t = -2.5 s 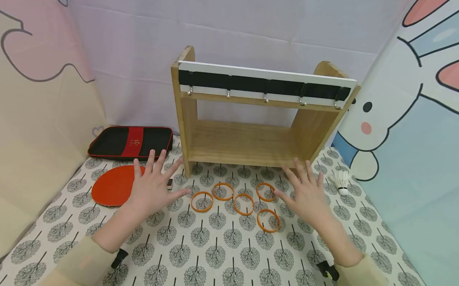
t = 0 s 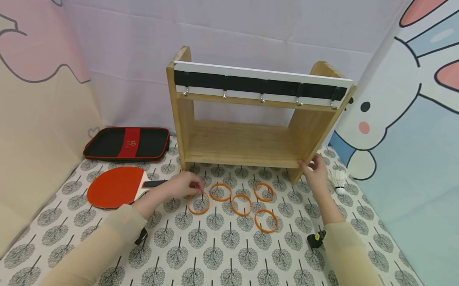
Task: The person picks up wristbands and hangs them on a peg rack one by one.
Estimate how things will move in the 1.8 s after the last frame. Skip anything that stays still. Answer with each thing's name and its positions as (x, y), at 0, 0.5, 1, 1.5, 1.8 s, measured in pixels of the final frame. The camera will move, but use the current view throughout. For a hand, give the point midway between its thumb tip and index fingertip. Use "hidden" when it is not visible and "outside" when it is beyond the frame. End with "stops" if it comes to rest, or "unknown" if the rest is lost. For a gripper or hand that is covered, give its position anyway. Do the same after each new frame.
orange wristband: (199, 203) (201, 194) (201, 182) (199, 159) (194, 131)
left hand: (201, 192) (201, 182) (196, 171) (188, 147) (178, 120)

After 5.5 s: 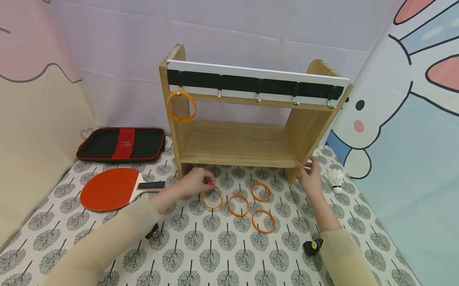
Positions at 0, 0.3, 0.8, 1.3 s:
orange wristband: (213, 197) (214, 196) (217, 182) (214, 145)
left hand: (212, 188) (213, 187) (213, 171) (210, 129)

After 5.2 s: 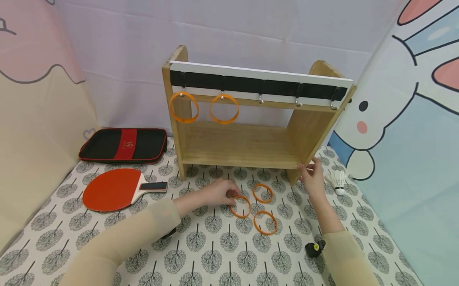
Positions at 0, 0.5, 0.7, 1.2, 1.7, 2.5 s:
orange wristband: (240, 207) (240, 207) (240, 207) (236, 205) (235, 192) (246, 141)
left hand: (237, 202) (236, 202) (236, 201) (236, 195) (240, 184) (251, 131)

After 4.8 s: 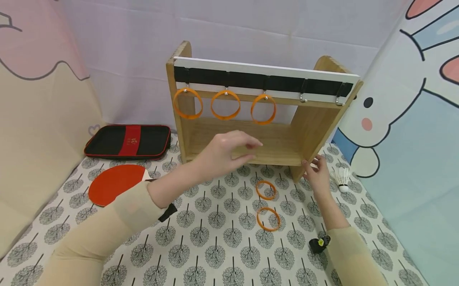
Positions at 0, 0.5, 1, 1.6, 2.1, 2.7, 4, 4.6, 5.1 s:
orange wristband: (268, 219) (268, 219) (268, 219) (268, 219) (268, 219) (268, 218) (278, 209) (295, 164) (304, 129)
left hand: (257, 153) (263, 183) (266, 197) (264, 211) (262, 213) (263, 209) (271, 200) (278, 158) (283, 133)

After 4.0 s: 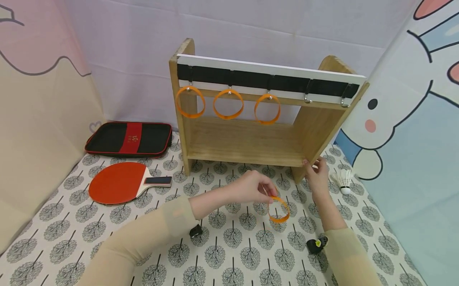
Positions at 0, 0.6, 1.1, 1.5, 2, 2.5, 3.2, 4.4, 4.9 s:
orange wristband: (279, 210) (298, 165) (307, 129) (309, 110) (302, 116) stops
left hand: (273, 201) (281, 159) (287, 134) (293, 121) (293, 129) (291, 151) (273, 187) (262, 199) (263, 197)

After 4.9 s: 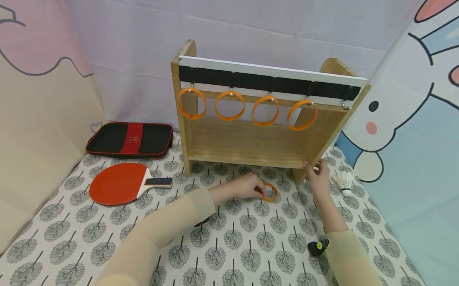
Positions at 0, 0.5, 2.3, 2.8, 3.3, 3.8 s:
orange wristband: (268, 192) (275, 194) (337, 139) (346, 117) (344, 122) (339, 119)
left hand: (264, 199) (273, 196) (324, 144) (334, 126) (333, 131) unknown

